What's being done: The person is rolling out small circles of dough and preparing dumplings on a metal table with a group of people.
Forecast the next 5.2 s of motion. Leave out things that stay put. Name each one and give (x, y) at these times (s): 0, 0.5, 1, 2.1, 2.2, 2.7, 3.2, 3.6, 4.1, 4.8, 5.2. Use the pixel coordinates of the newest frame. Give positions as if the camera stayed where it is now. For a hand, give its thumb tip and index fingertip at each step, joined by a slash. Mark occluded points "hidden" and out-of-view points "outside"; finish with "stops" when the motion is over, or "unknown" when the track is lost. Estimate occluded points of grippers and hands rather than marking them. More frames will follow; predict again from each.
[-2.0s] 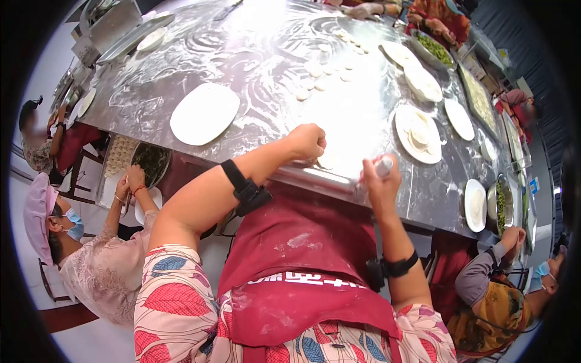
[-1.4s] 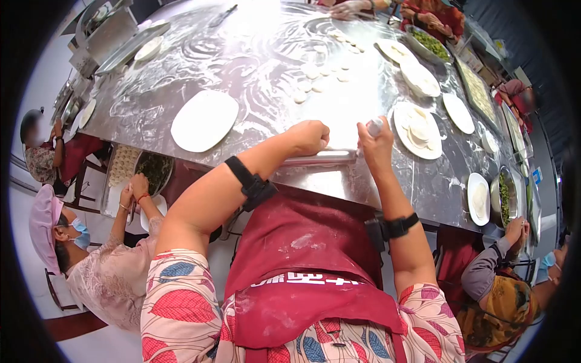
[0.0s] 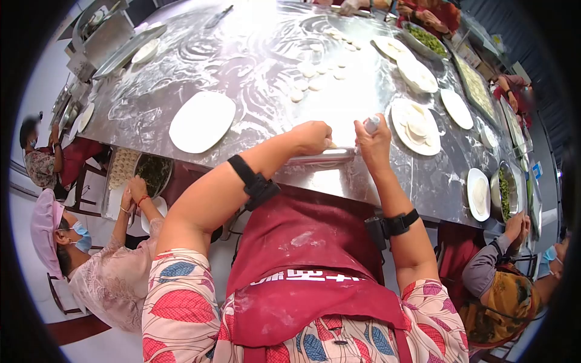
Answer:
metal rolling pin with handle: (316, 156) (318, 158) (318, 163) (300, 171) (301, 170) (312, 173) (315, 163) (320, 163) (317, 158) (314, 176) (313, 173)
round dough wrapper: (328, 146) (331, 146) (331, 152) (207, 106) stops
round piece of dough: (296, 96) (296, 96) (296, 96) (296, 96) (296, 96) (311, 115) (322, 154) (322, 158) (320, 152) (327, 157) (324, 156)
left hand: (326, 144)/(325, 142) (329, 144)/(325, 143) (331, 148)/(329, 146) (210, 86)/(211, 83) (232, 82)/(233, 79) (316, 115)/(309, 107) (326, 149)/(327, 146) (328, 150)/(324, 148) (321, 144)/(318, 144) (319, 153)/(318, 151) (319, 151)/(318, 148)
right hand: (356, 122)/(365, 125) (358, 126)/(367, 129) (360, 131)/(370, 135) (363, 157)/(371, 160) (363, 157)/(371, 159) (363, 158)/(371, 158) (360, 132)/(368, 135) (360, 133)/(369, 137) (357, 126)/(366, 128) (363, 159)/(371, 161) (362, 153)/(371, 154)

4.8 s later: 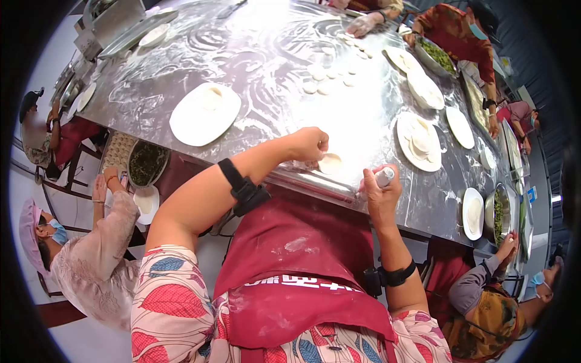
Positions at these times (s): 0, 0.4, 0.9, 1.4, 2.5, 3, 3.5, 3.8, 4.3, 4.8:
metal rolling pin with handle: (316, 182) (315, 179) (314, 182) (314, 184) (318, 159) (303, 176) (305, 175) (310, 178) (320, 173) (321, 174)
round piece of dough: (330, 163) (327, 163) (326, 163) (327, 161) (324, 169) (291, 145) (208, 103) stops
round piece of dough: (310, 88) (310, 88) (310, 88) (310, 88) (310, 88) (310, 88) (310, 88) (311, 105) (327, 163) (326, 165)
left hand: (322, 159)/(322, 157) (322, 157)/(322, 154) (324, 155)/(322, 152) (322, 155)/(322, 153) (326, 148)/(327, 148) (286, 139)/(288, 131) (281, 81)/(284, 70) (314, 107)/(313, 100) (329, 161)/(328, 157) (329, 156)/(329, 154)
right hand: (368, 170)/(375, 173) (367, 164)/(375, 166) (368, 166)/(376, 171) (367, 168)/(375, 171) (363, 129)/(371, 131) (365, 165)/(373, 169) (368, 164)/(375, 166) (367, 170)/(375, 172) (367, 152)/(375, 156) (367, 150)/(377, 155)

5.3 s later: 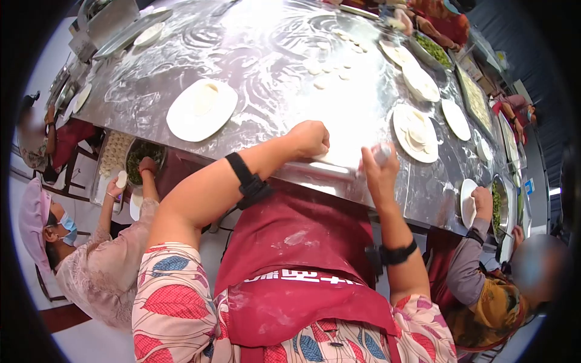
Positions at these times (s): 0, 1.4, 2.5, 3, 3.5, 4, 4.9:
metal rolling pin with handle: (317, 169) (315, 175) (317, 156) (315, 153) (303, 169) (303, 168) (318, 148)
round piece of dough: (320, 158) (326, 157) (329, 145) (320, 164) (280, 135) hidden hidden
left hand: (323, 149)/(324, 147) (324, 150)/(320, 149) (328, 143)/(325, 141) (324, 140)/(322, 138) (273, 129)/(277, 122) (258, 63)/(244, 58) (336, 31)/(328, 20)
right hand: (365, 148)/(374, 154) (365, 158)/(373, 160) (363, 127)/(372, 130) (360, 123)/(367, 125) (365, 154)/(372, 159) (365, 157)/(372, 159) (363, 163)/(368, 158)

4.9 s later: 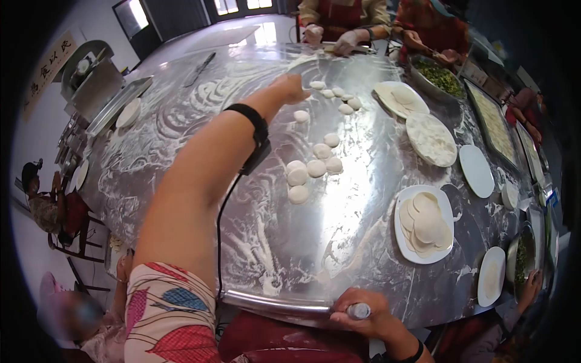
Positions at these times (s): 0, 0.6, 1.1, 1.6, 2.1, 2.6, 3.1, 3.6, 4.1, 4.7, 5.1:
metal rolling pin with handle: (277, 306) (300, 288) (276, 319) (279, 327) (283, 311) (285, 310) (283, 321) (280, 321) (282, 312) (283, 299) (285, 301)
round piece of dough: (298, 193) (298, 193) (298, 193) (291, 260) (295, 285) (294, 283) (298, 288) (300, 287) (302, 289) (301, 275) (303, 276)
handful of small dough rounds: (339, 95) (336, 100) (295, 182) (280, 200) stops
left hand: (309, 96)/(299, 79) (351, 108)/(347, 96) (314, 191)/(316, 169) (301, 259)/(284, 247) (299, 288)/(300, 281) (296, 284)/(297, 276) (296, 286)/(296, 278) (289, 286)/(292, 283) (290, 290)/(291, 284) (298, 282)/(294, 275) (295, 281)/(297, 274)
right hand: (333, 317)/(341, 310) (344, 318)/(347, 310) (333, 325)/(341, 320) (332, 325)/(338, 323) (335, 300)/(341, 300) (338, 294)/(346, 295) (335, 315)/(344, 315) (335, 316)/(343, 318) (338, 303)/(346, 305) (333, 279)/(343, 282) (334, 276)/(344, 278)

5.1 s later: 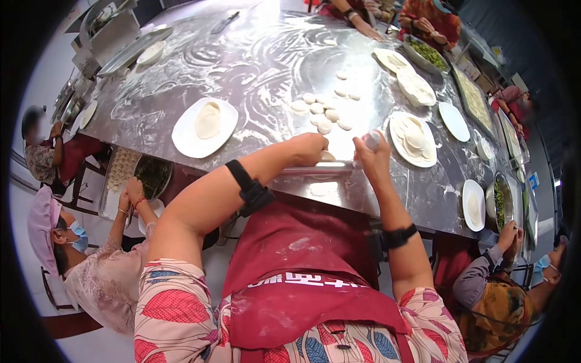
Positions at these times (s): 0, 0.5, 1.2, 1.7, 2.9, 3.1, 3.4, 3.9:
metal rolling pin with handle: (315, 169) (315, 166) (300, 182) (315, 183) (315, 178) (314, 181) (314, 184) (312, 187)
round piece of dough: (326, 157) (318, 173) (208, 123) stops
round piece of dough: (324, 128) (324, 128) (324, 128) (321, 133) (321, 169) stops
left hand: (321, 157)/(321, 155) (324, 159)/(316, 155) (206, 103)/(204, 100) (321, 133)/(330, 126) (324, 163)/(323, 159) (315, 167)/(315, 164) stops
right hand: (356, 140)/(363, 143) (357, 138)/(361, 141) (360, 168)/(366, 173) (359, 169)/(366, 172) (360, 155)/(366, 160) (358, 163)/(366, 168) (360, 168)/(366, 171) (359, 170)/(365, 173)

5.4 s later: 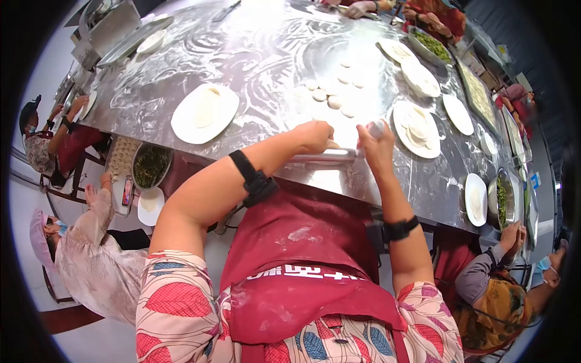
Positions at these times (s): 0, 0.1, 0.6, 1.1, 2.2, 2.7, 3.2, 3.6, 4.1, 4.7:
metal rolling pin with handle: (318, 156) (317, 157) (317, 156) (312, 154) (313, 174) (314, 173) (319, 157) (320, 162) (318, 154) (317, 163)
round piece of dough: (330, 145) (330, 147) (328, 145) (324, 141) (212, 111) stops
round piece of dough: (320, 116) (320, 116) (320, 116) (320, 116) (320, 116) (317, 143) (322, 150) (325, 155) (321, 147) (321, 150)
left hand: (328, 144)/(327, 143) (329, 142)/(328, 141) (326, 142)/(323, 140) (321, 140)/(317, 139) (319, 114)/(314, 107) (319, 143)/(312, 129) (326, 147)/(327, 143) (330, 150)/(329, 147) (324, 142)/(322, 140) (324, 146)/(323, 142)
right hand: (360, 127)/(366, 131) (360, 127)/(366, 131) (360, 128)/(366, 131) (361, 128)/(365, 130) (361, 161)/(369, 165) (361, 160)/(369, 164) (361, 133)/(367, 137) (362, 133)/(368, 138) (359, 124)/(366, 128) (361, 143)/(368, 146)

